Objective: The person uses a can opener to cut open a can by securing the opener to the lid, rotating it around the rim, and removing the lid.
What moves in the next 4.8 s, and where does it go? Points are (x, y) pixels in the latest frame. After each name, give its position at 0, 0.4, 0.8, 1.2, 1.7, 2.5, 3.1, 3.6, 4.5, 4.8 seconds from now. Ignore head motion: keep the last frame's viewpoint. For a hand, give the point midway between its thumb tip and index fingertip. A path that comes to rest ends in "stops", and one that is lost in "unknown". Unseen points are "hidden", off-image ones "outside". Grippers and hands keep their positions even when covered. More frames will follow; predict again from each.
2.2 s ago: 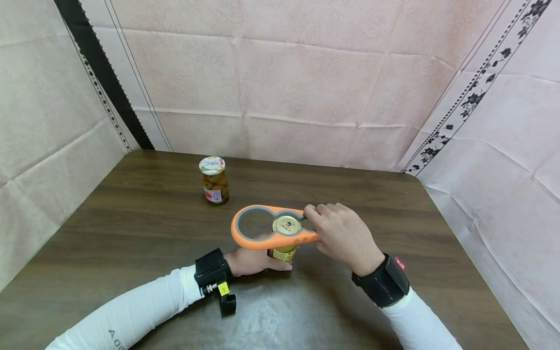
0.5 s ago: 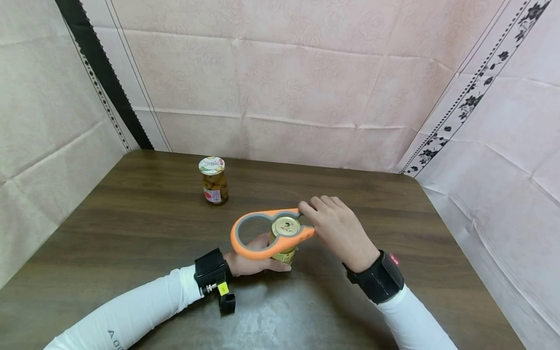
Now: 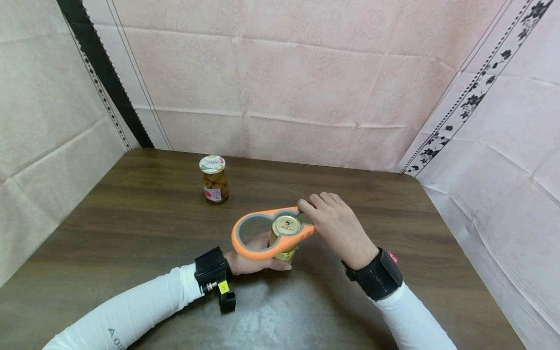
left hand: (293, 240) (293, 241) (293, 240) (292, 238) (293, 238) (293, 237) (293, 236) (288, 226) (293, 237) (293, 237)
right hand: (310, 211) (307, 213) (307, 211) (309, 209) (309, 206) (308, 206) (307, 203) (304, 201) stops

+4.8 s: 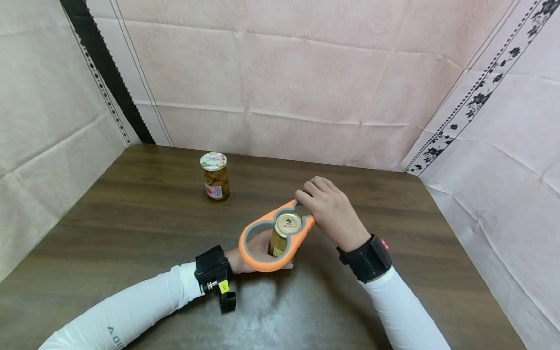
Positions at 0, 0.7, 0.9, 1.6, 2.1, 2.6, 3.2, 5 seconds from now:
left hand: (294, 237) (296, 241) (296, 238) (295, 219) (294, 221) (298, 231) (299, 238) (298, 236)
right hand: (303, 197) (301, 195) (299, 195) (296, 192) (296, 192) (291, 194) (289, 195) (289, 199)

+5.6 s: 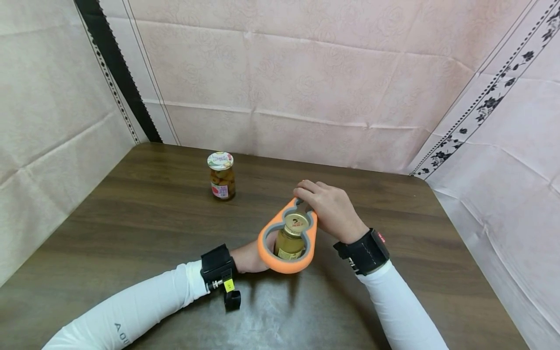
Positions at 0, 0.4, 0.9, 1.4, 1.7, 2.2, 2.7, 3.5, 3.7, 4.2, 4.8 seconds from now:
orange and gray jar opener: (292, 231) (292, 228) (291, 219) (288, 212) (284, 209) (286, 199) (285, 189) (289, 186) (291, 184) (294, 183) (298, 189)
gold jar lid with white underside: (297, 223) (297, 219) (298, 213) (295, 209) (291, 207) (291, 203) (291, 199) (299, 191) (299, 188) (303, 186) (307, 191)
left hand: (306, 234) (303, 235) (300, 254) (300, 246) (299, 244) (298, 254) stops
right hand: (299, 198) (303, 198) (302, 194) (303, 197) (307, 199) (306, 198) (306, 196) (309, 196) (311, 195) (314, 194) (318, 200)

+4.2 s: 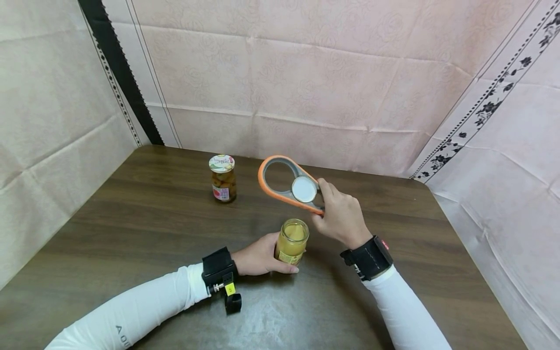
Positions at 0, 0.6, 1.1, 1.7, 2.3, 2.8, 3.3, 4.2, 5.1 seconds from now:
orange and gray jar opener: (295, 186) (299, 191) (306, 195) (311, 209) (309, 213) (305, 218) (303, 222) (297, 229) (293, 234)
glass jar with yellow contents: (292, 243) (292, 242) (290, 239) (289, 236) (287, 227) (286, 223) (286, 220) (286, 211) (286, 205)
gold jar lid with white underside: (304, 189) (308, 193) (315, 197) (320, 208) (318, 211) (314, 215) (312, 218) (306, 225) (302, 229)
left hand: (299, 257) (298, 255) (297, 253) (295, 249) (296, 237) (296, 228) (294, 227) (294, 225) (290, 215)
right hand: (315, 196) (319, 202) (328, 201) (334, 208) (331, 210) (327, 211) (322, 214) (315, 219) (313, 222)

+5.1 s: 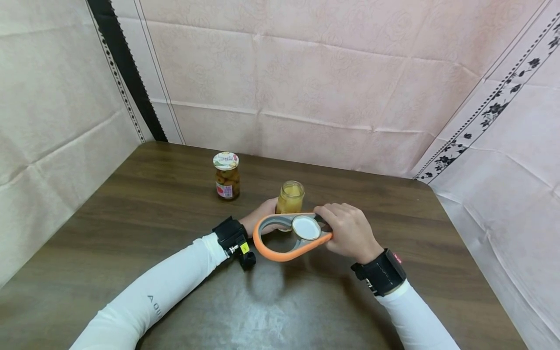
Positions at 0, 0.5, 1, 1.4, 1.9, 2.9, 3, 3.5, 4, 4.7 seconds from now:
orange and gray jar opener: (297, 232) (294, 234) (293, 235) (291, 238) (289, 241) (288, 245) stops
glass jar with yellow contents: (290, 203) (289, 200) (288, 197) (288, 194) (288, 191) (289, 188) stops
gold jar lid with white underside: (305, 227) (304, 229) (302, 230) (300, 233) (298, 236) (296, 240) stops
left hand: (294, 214) (292, 211) (293, 209) (293, 207) (294, 203) (292, 193) (292, 193) (291, 194) (289, 192) (281, 197)
right hand: (316, 221) (314, 222) (315, 224) (313, 226) (310, 229) (307, 232) (307, 233) (306, 235) (307, 236) (310, 246)

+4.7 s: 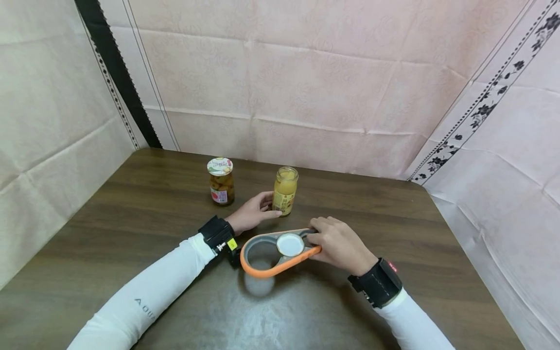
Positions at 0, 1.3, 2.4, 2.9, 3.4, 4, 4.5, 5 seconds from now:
gold jar lid with white underside: (291, 245) (288, 242) (282, 244) (282, 243) (282, 245) (284, 262) stops
left hand: (276, 201) (266, 208) (251, 215) (250, 215) (250, 216) (250, 216) (249, 216) (242, 213)
right hand: (306, 250) (305, 248) (297, 257) (297, 258) (298, 261) (298, 260) (297, 260) (303, 246)

